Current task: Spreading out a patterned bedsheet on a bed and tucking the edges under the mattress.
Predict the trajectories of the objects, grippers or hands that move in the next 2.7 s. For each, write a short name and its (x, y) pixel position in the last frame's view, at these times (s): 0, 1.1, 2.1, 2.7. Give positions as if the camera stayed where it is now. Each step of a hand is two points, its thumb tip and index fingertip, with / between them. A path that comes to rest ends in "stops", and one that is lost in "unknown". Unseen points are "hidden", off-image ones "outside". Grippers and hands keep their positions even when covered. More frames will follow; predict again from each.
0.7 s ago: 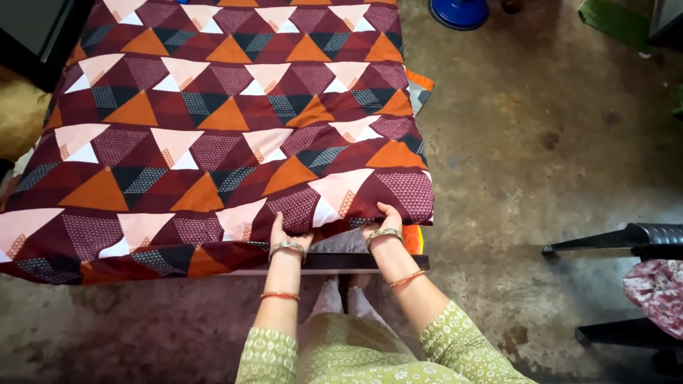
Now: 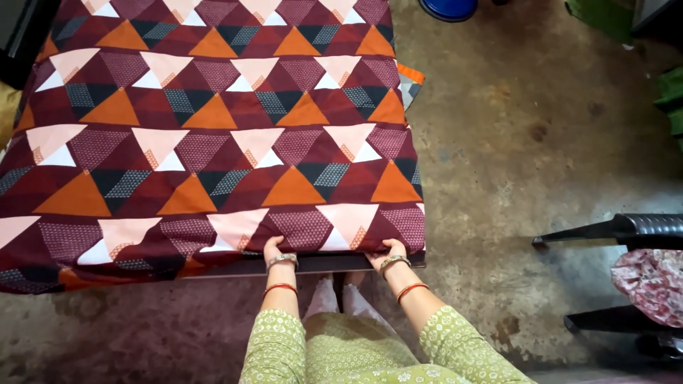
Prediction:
maroon geometric patterned bedsheet: (219, 134) (218, 139) (210, 156) (210, 156)
left hand: (280, 229)/(285, 226) (287, 242)/(288, 240) (270, 259)/(268, 246) outside
right hand: (384, 237)/(377, 236) (387, 233)/(367, 236) (408, 252)/(401, 250) (582, 269)/(591, 270)

